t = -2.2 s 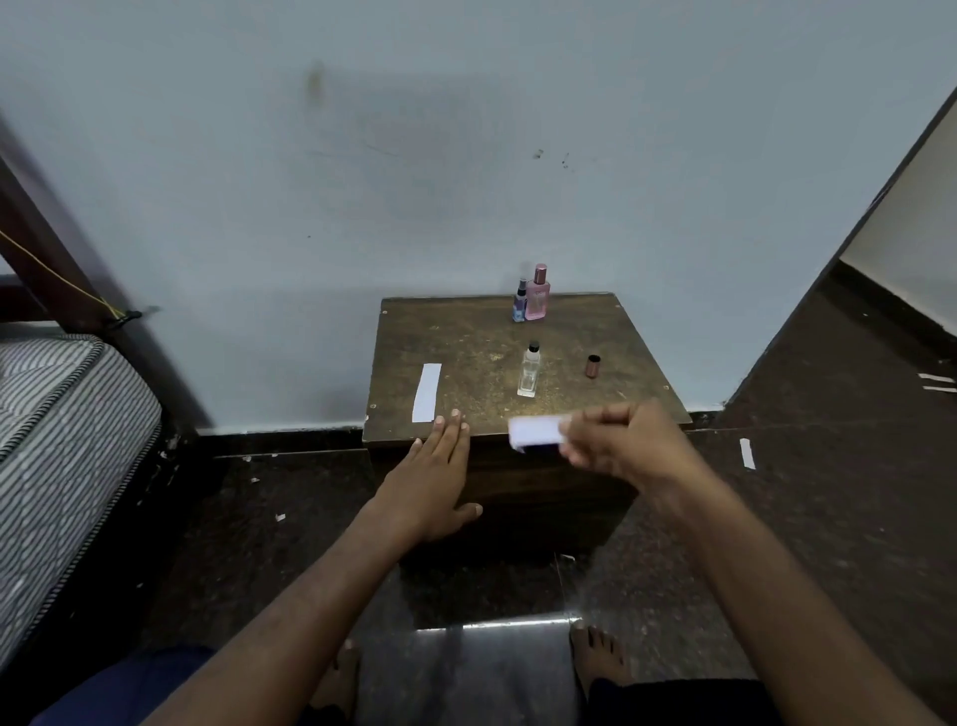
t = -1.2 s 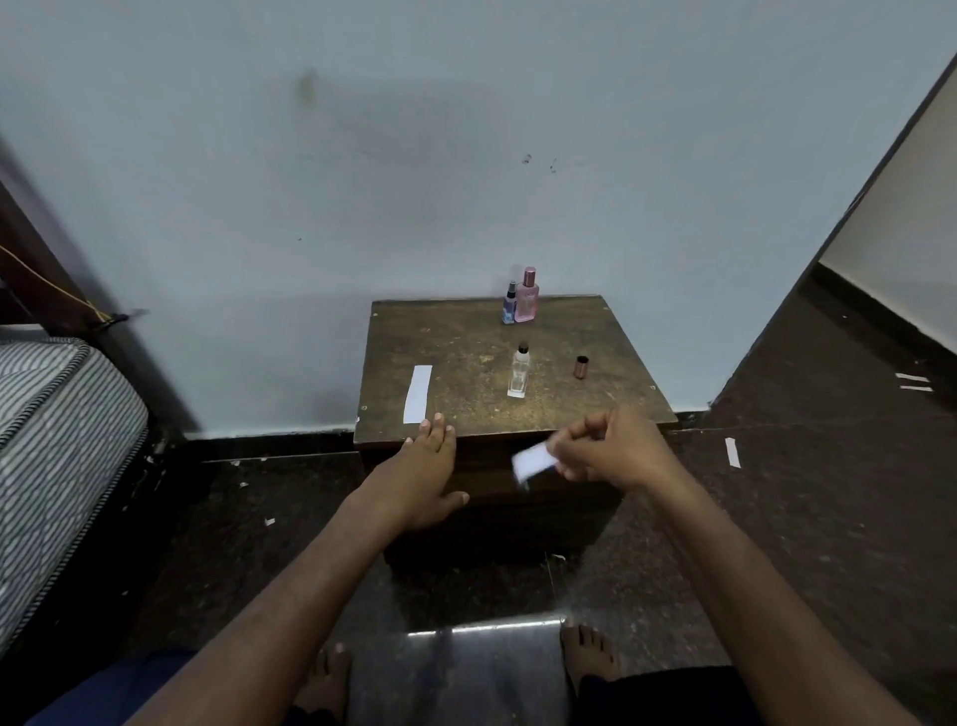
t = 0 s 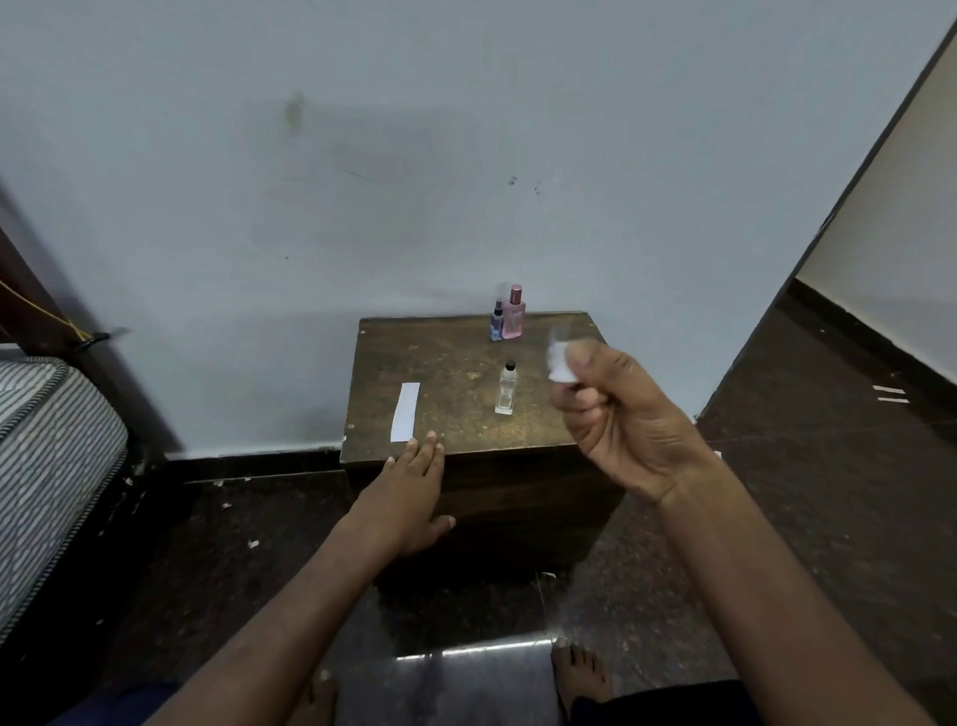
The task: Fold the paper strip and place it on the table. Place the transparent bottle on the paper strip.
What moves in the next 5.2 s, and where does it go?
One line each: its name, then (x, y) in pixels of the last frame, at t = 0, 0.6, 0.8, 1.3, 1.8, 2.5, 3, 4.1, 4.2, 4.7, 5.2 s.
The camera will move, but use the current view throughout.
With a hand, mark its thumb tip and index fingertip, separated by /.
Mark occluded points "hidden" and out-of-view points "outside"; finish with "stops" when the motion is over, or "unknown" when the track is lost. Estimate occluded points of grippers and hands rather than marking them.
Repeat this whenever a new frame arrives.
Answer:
white paper strip: (561, 358) (485, 403) (490, 435) (479, 417) (510, 435) (499, 466) (516, 456) (454, 410) stops
metallic pink bottle cap: (567, 383) (567, 383) (567, 383) (567, 383) (567, 383) (567, 383) (567, 383) (567, 383) (567, 383) (567, 383) (551, 366)
left hand: (452, 515)/(442, 436) (444, 515)/(441, 434) (445, 517)/(442, 433) (448, 515)/(441, 434) (451, 512)/(442, 434) (450, 518)/(442, 437) (442, 489)/(467, 462) (440, 412)/(450, 433) (439, 410)/(451, 432) (452, 416)/(448, 420) (461, 393)/(464, 383)
right hand: (557, 370)/(549, 367) (532, 404)/(531, 403) (520, 442)/(526, 441) (527, 412)/(525, 410) (533, 438)/(532, 440) (531, 467)/(541, 474) (541, 440)/(550, 441) (460, 381)/(459, 386) (463, 380)/(461, 387) (470, 383)/(459, 385) (535, 323)/(531, 326)

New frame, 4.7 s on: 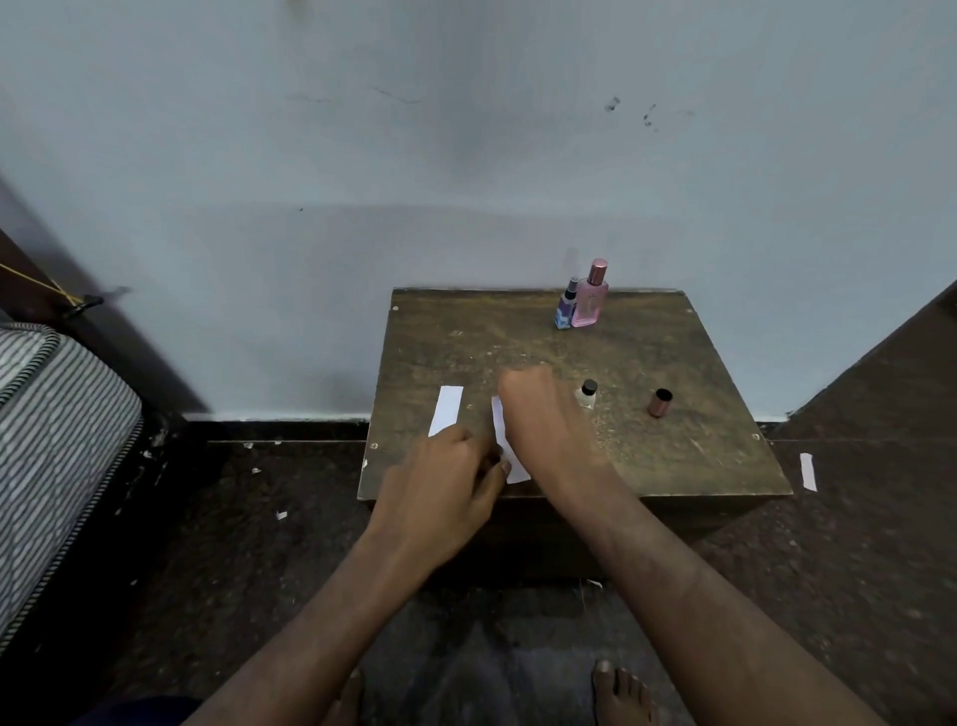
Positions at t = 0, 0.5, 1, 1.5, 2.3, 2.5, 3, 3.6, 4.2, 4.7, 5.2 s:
white paper strip: (507, 440) (516, 449) hidden hidden hidden hidden (515, 434) (510, 370) (497, 358) stops
clear glass perfume bottle: (585, 401) (585, 401) (579, 412) (586, 410) (583, 414) (584, 412) (582, 416) (573, 371) (532, 336) (506, 310) (499, 309)
metallic pink bottle cap: (659, 403) (645, 385) (627, 363) (606, 337) (594, 387) (593, 388) (594, 390) (595, 345) (549, 308) (518, 286) (504, 286)
left hand: (506, 455)/(499, 454) (520, 422)/(525, 407) (582, 423)/(578, 373) (583, 419)/(579, 383) (588, 420)/(576, 389) (582, 424)/(572, 379) (509, 427)/(501, 402) (504, 365)/(498, 346) (493, 353)/(485, 326) (484, 354)/(480, 324) (484, 353)/(477, 322)
right hand: (531, 401)/(516, 402) (636, 333)/(630, 337) (636, 397)/(626, 391) (603, 350)/(602, 328) (593, 396)/(598, 361) (591, 399)/(597, 360) (579, 438)/(581, 388) (564, 389)/(572, 359) (525, 352)/(543, 319) (506, 329)/(518, 305) (500, 327)/(510, 303)

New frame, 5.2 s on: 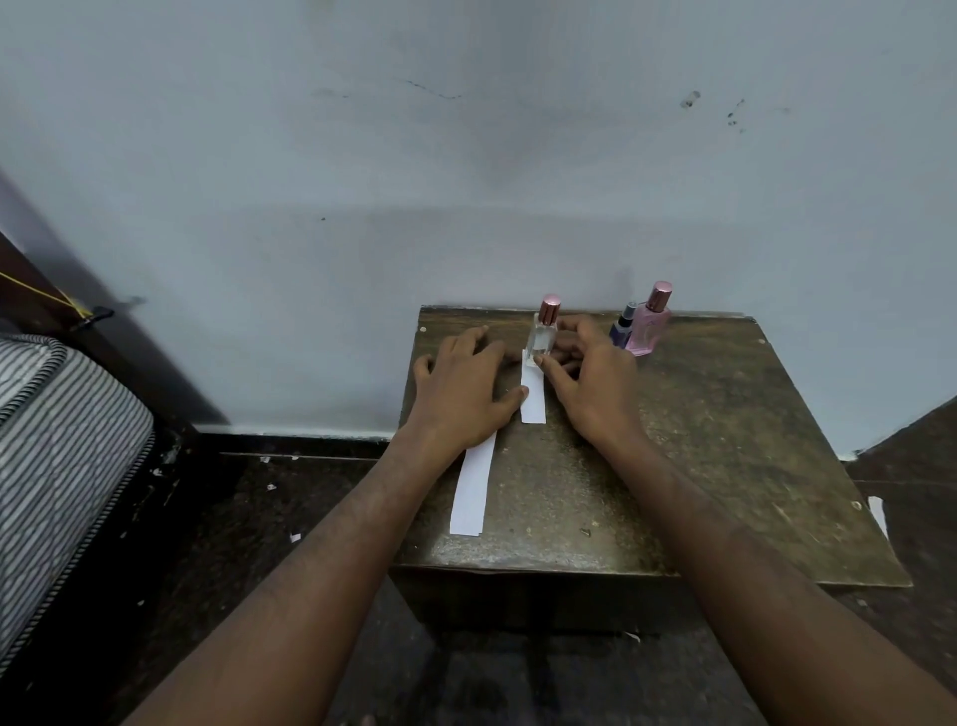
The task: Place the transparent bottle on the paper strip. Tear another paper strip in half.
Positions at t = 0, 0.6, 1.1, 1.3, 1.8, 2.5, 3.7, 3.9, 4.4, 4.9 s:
stack of white paper strips: (473, 484) (473, 484) (473, 484) (458, 542) (458, 549) (477, 571) (467, 577) (466, 566) (470, 523) (466, 559)
white paper strip: hidden hidden hidden hidden hidden hidden hidden (476, 532) (476, 507) (477, 511)
left hand: (523, 386)/(515, 349) (510, 379)/(504, 371) (488, 449)/(481, 422) (483, 460)/(476, 437) (469, 447)/(469, 439) (474, 464)/(460, 455) (442, 497)/(440, 460) (435, 519)/(431, 474) (443, 534)/(438, 490) (446, 537)/(437, 491)
right hand: (542, 357)/(555, 328) (578, 350)/(585, 321) (502, 450)/(502, 439) (489, 487)/(484, 460) (477, 484)/(480, 453) (477, 513)/(480, 475) (476, 622)/(468, 560) (467, 590)/(470, 570) (473, 568)/(478, 558) (471, 544)/(468, 540)

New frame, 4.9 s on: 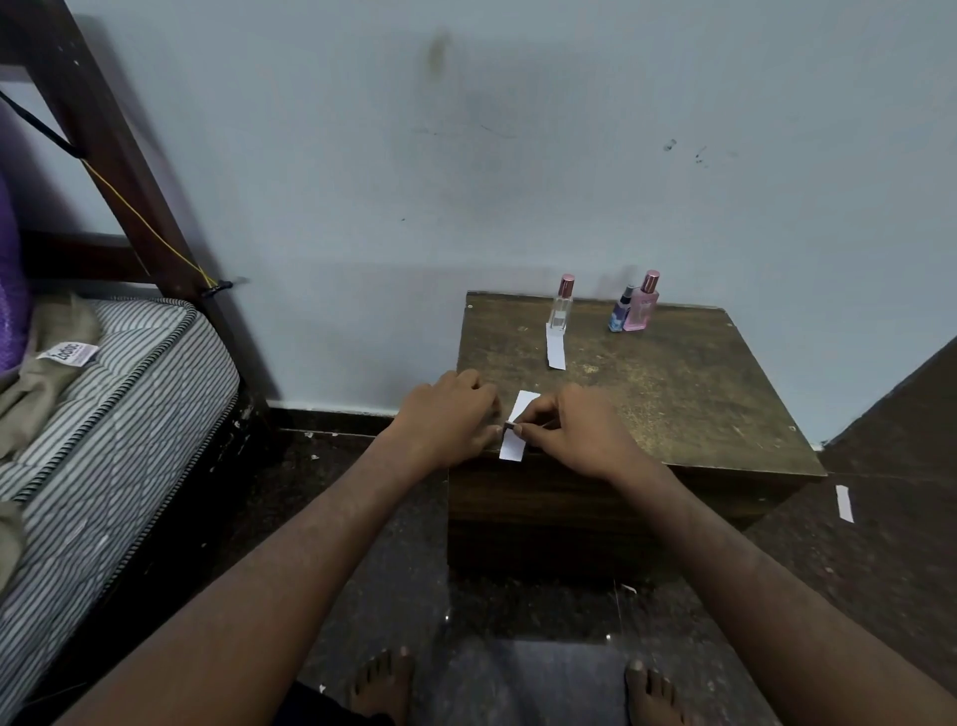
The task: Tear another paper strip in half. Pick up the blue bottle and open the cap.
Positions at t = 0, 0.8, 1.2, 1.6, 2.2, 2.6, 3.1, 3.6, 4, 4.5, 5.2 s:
stack of white paper strips: (514, 439) (520, 437) (521, 431) (523, 428) (525, 420) (527, 418) (526, 409) stops
white paper strip: (522, 409) (524, 408) (533, 406) (699, 315) (643, 416) stops
small blue spray bottle: (621, 313) (621, 313) (621, 313) (621, 313) (621, 313) (621, 313) (621, 313) (621, 313) (615, 321) (599, 356) (614, 366)
small clear plastic cap: hidden hidden hidden hidden hidden hidden (634, 287) (631, 300) (629, 313) (625, 333) (670, 331)
left hand: (500, 426)/(491, 401) (513, 438)/(498, 396) (514, 438)/(513, 402) (513, 438)/(520, 403) (515, 419)/(513, 391) (537, 413)/(522, 377) (527, 363)/(507, 343) (540, 338)/(515, 353) (542, 314)/(536, 309) (611, 354)/(619, 375) (624, 353)/(632, 386)
right hand: (518, 426)/(515, 427) (527, 417)/(535, 422) (536, 420)/(538, 406) (707, 318)/(708, 315) (650, 457)/(629, 430) (635, 424)/(633, 403) (640, 338)/(652, 300) (640, 293)/(637, 272) (630, 302)/(632, 296) (622, 343)/(619, 345) (660, 336)/(664, 346)

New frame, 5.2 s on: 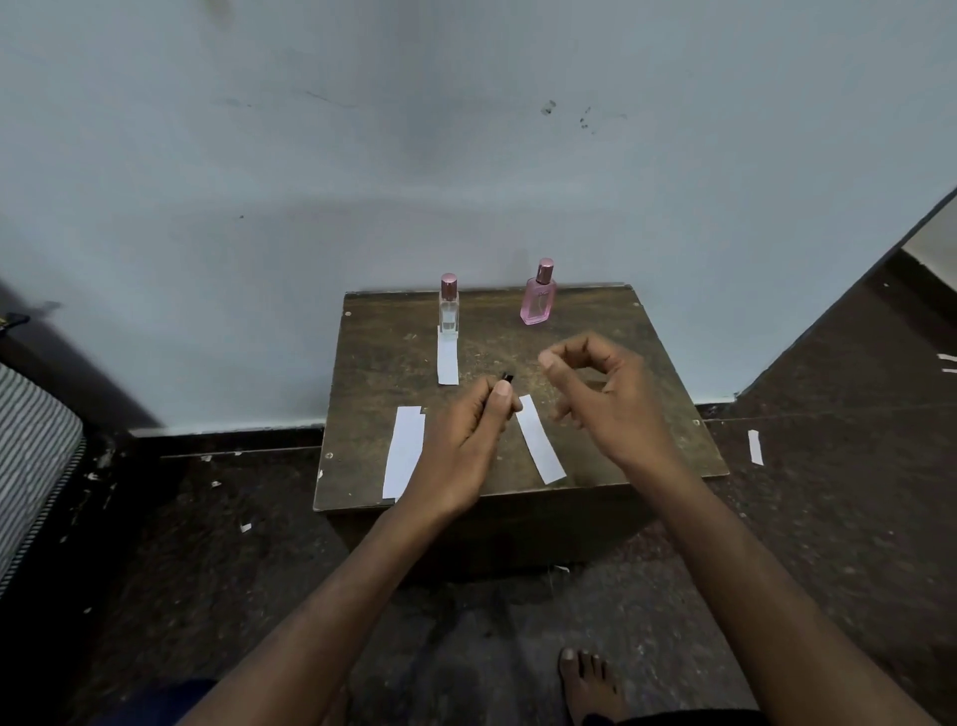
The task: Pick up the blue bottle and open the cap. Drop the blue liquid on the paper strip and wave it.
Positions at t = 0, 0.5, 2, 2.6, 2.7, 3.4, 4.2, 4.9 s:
white paper strip: (538, 440) (538, 440) (538, 440) (538, 440) (538, 440) (560, 445) (545, 475) (504, 563)
small blue spray bottle: (504, 385) (502, 400) (540, 416) (583, 399) (574, 415) (577, 404) (553, 421) (525, 475)
small clear plastic cap: (549, 361) hidden (618, 411) stops
left hand: (504, 384)/(518, 418) (522, 391)/(534, 383) (544, 396)/(534, 397) (527, 406)/(519, 375) (529, 404)/(519, 375) (538, 397)/(536, 393) (508, 433)/(497, 426) (468, 495)/(451, 492)
right hand: (543, 358)/(551, 367) (624, 400)/(620, 400) (535, 361)/(483, 402) (546, 401)/(559, 407) (538, 430)/(553, 406) (535, 408)/(548, 397) (513, 432)/(514, 435) (473, 501)/(480, 518)

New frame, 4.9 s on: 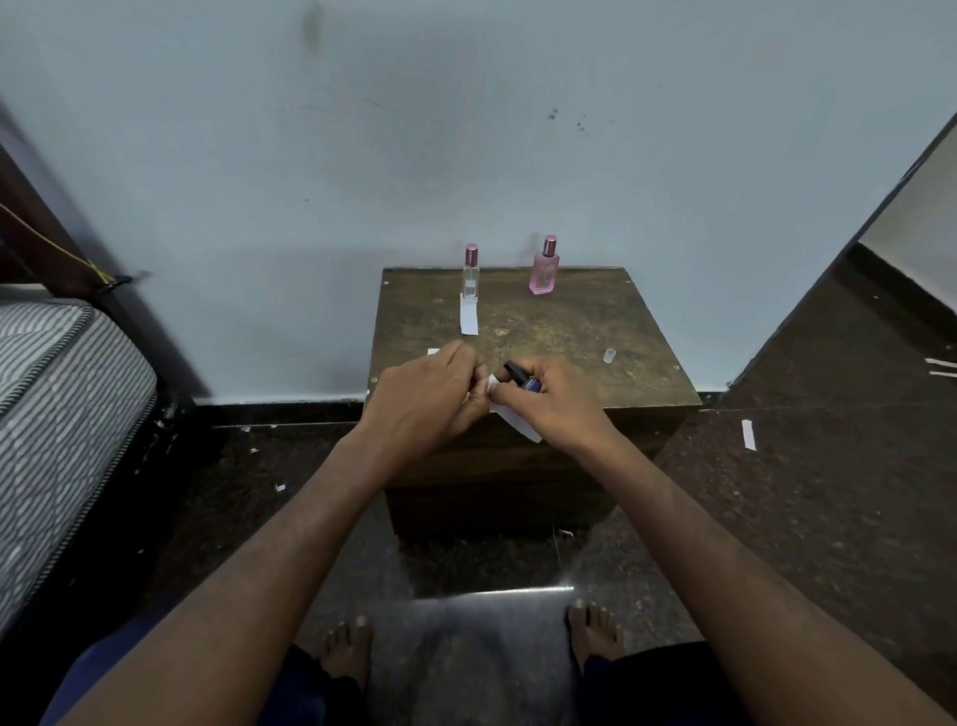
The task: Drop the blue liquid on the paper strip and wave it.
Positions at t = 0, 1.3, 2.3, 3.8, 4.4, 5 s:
white paper strip: (513, 418) (336, 384) (404, 308) (296, 287) (300, 289) (289, 292)
small blue spray bottle: (529, 383) (486, 380) (521, 361) hidden (445, 312) (453, 309)
left hand: (486, 382)/(473, 382) (383, 346)/(392, 336) (378, 359)/(369, 355) (337, 348)/(331, 350) stops
right hand: (490, 387)/(495, 400) (442, 389)/(451, 397) (510, 318)/(499, 345) (444, 274)/(441, 330) (438, 271)/(449, 328) (449, 265)/(456, 327)

